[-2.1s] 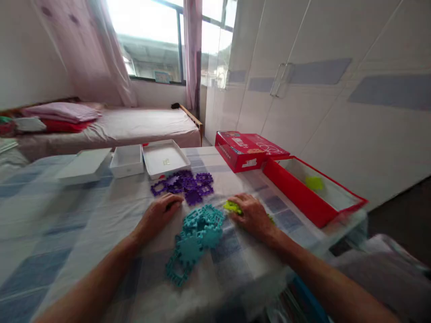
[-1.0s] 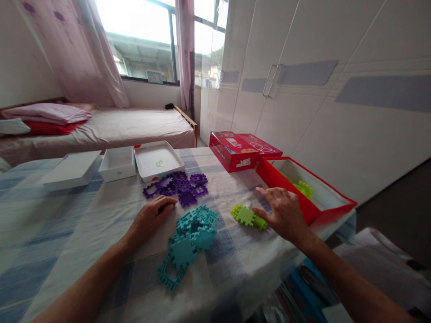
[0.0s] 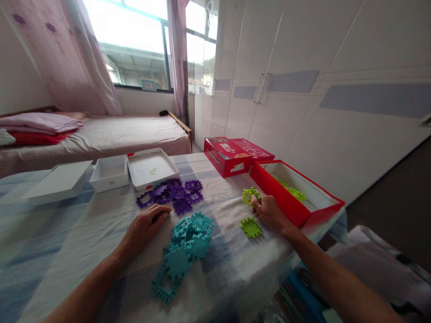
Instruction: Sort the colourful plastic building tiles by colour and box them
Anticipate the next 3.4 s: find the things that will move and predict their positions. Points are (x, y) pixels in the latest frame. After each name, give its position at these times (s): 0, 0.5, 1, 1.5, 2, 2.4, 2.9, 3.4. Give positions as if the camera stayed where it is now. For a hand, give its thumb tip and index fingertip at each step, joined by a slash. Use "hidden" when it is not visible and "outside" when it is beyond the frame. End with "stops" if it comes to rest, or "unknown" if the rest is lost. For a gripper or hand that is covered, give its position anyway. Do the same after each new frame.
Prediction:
open red box: (296, 193) (296, 193) (294, 189) (281, 192) stops
white, red and teal box lid: (152, 168) (152, 168) (152, 168) (152, 168) (152, 168) (152, 168) (149, 167) (186, 134)
bunch of lime green tiles: (251, 196) (292, 186) (292, 186) (292, 186) hidden hidden hidden hidden
lime green square tile: (251, 228) (251, 228) (251, 228) (249, 225) (294, 162) (295, 186) stops
right hand: (253, 195)/(250, 197) (283, 191)/(291, 184) (295, 194)/(298, 188) (247, 231)/(247, 220) (287, 164)/(295, 163) (193, 177)/(188, 171) (159, 177)/(157, 180) (208, 139)/(208, 144)

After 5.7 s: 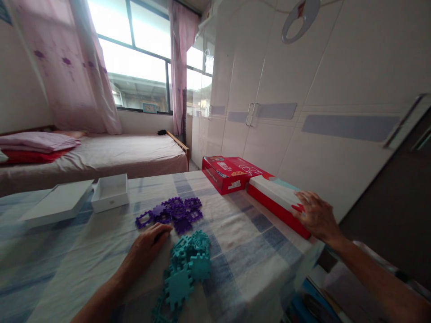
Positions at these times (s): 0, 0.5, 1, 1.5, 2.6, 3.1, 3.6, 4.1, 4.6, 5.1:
deep white box: (110, 193) (110, 193) (110, 193) (110, 193) (222, 201) (250, 210) (245, 212) stops
bunch of teal tiles: (193, 247) (193, 247) (193, 247) (193, 247) (193, 247) (193, 247) (191, 252) (194, 251) (207, 234) (247, 203)
teal square tile: hidden hidden hidden hidden hidden hidden hidden hidden (201, 242) (212, 240)
left hand: (168, 233)/(173, 233) (168, 234)/(172, 233) (167, 234)/(173, 233) (152, 219)/(159, 215) (231, 226)/(229, 229) (165, 227)/(165, 221) (185, 252)/(189, 231) (179, 238)/(189, 232) (183, 243)/(185, 231) (178, 244)/(186, 236)
right hand: (292, 208)/(295, 193) (280, 203)/(281, 193) (267, 201)/(271, 190) (222, 208)/(220, 201) (234, 208)/(231, 199) (262, 206)/(262, 201) (194, 292)/(186, 230) (195, 266)/(190, 240) (208, 237)/(205, 228) (246, 203)/(247, 190)

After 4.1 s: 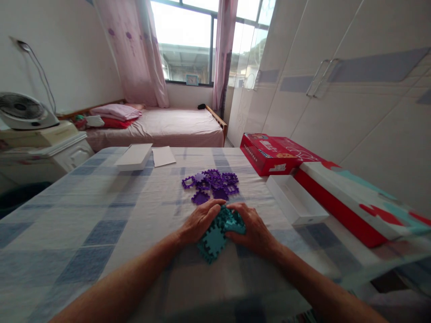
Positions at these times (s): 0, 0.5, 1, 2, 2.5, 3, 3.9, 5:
bunch of teal tiles: (231, 220) (244, 210) (294, 190) (293, 197) stops
bunch of teal tiles: (213, 240) (215, 238) (215, 237) (214, 237) (211, 241) (218, 218) (297, 191) (290, 193)
teal square tile: hidden (237, 214) (248, 216) (248, 216) hidden hidden hidden hidden
left hand: (219, 205)/(226, 203) (221, 210)/(223, 201) (217, 210)/(223, 206) (214, 197)/(220, 199) (207, 191)/(215, 193) (209, 192)/(218, 198) (212, 195)/(218, 201) (211, 196)/(217, 202)
right hand: (230, 232)/(228, 210) (245, 212)/(243, 203) (292, 190)/(296, 176) (293, 183)/(296, 176) (209, 282)/(200, 220) (223, 227)/(215, 207) (294, 190)/(294, 182) (234, 227)/(233, 213)

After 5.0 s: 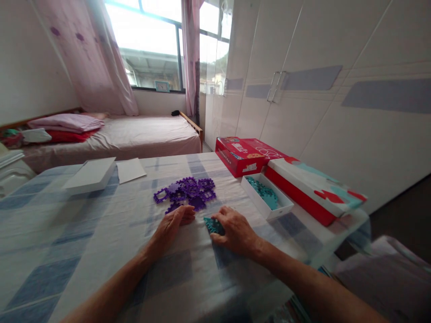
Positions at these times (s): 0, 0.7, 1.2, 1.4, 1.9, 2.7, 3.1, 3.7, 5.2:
deep white box: (266, 196) (266, 196) (266, 196) (266, 196) (266, 196) (266, 196) (266, 196) (266, 196) (275, 193)
white printed leaflet: (131, 170) (131, 170) (131, 170) (131, 170) (131, 170) (130, 167) (125, 159) (229, 188) (282, 185)
teal triangular tile: (213, 225) (254, 184) (257, 184) (257, 184) hidden hidden hidden hidden hidden
left hand: (185, 207)/(194, 212) (185, 207)/(193, 211) (186, 207)/(194, 211) (187, 208)/(194, 212) (189, 208)/(196, 210) (139, 181)/(137, 176) (134, 166)/(131, 164) (203, 193)/(206, 194) (271, 189)/(276, 188)
right hand: (213, 235)/(212, 220) (256, 191)/(249, 187) (268, 187)/(261, 185) (274, 192)/(267, 190) (247, 196)/(241, 192) (231, 202)/(224, 201) (230, 202)/(224, 202) (236, 217)/(243, 181) (276, 190)/(283, 189)

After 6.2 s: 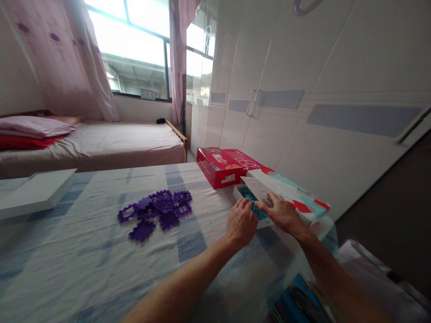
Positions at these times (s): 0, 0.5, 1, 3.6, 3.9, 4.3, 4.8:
white printed leaflet: (264, 195) (255, 196) (250, 197) (257, 203) stops
shallow white box: hidden hidden hidden (215, 218) (231, 212) (237, 210) (238, 210)
plain white card: hidden hidden hidden (116, 206) (95, 217) (97, 221) (100, 220)
left hand: (258, 215)/(258, 204) (251, 207)/(257, 206) unknown
right hand: (257, 201)/(266, 194) (252, 206)/(261, 196) (247, 204)/(253, 193) (215, 243)/(210, 242) (245, 228)/(240, 232) (250, 224)/(245, 227) (269, 227)/(259, 208)

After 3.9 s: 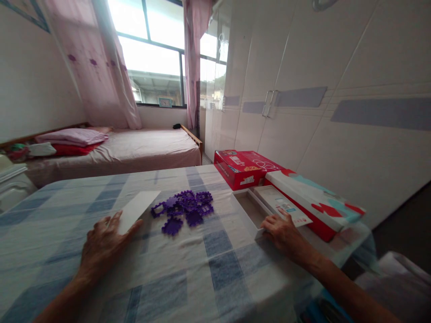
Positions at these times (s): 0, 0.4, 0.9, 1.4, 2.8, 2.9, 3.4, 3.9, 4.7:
bunch of purple tiles: (185, 208) (185, 208) (185, 208) (185, 208) (188, 217) (187, 216) (188, 219) (190, 216) (250, 181)
left hand: (134, 223)/(123, 214) (138, 225)/(125, 219) (137, 225)/(123, 216) (146, 223)/(136, 210) (179, 211)/(182, 203) (176, 209)/(181, 203) (174, 208)/(181, 202) (174, 208)/(184, 205) (172, 207)/(183, 206)
right hand: (268, 229)/(263, 233) (273, 226)/(268, 229) (294, 230)/(282, 209) (291, 223)/(283, 206) (187, 234)/(190, 202) (187, 232)/(190, 204) (193, 224)/(188, 202) (200, 216)/(188, 202) (251, 186)/(249, 174)

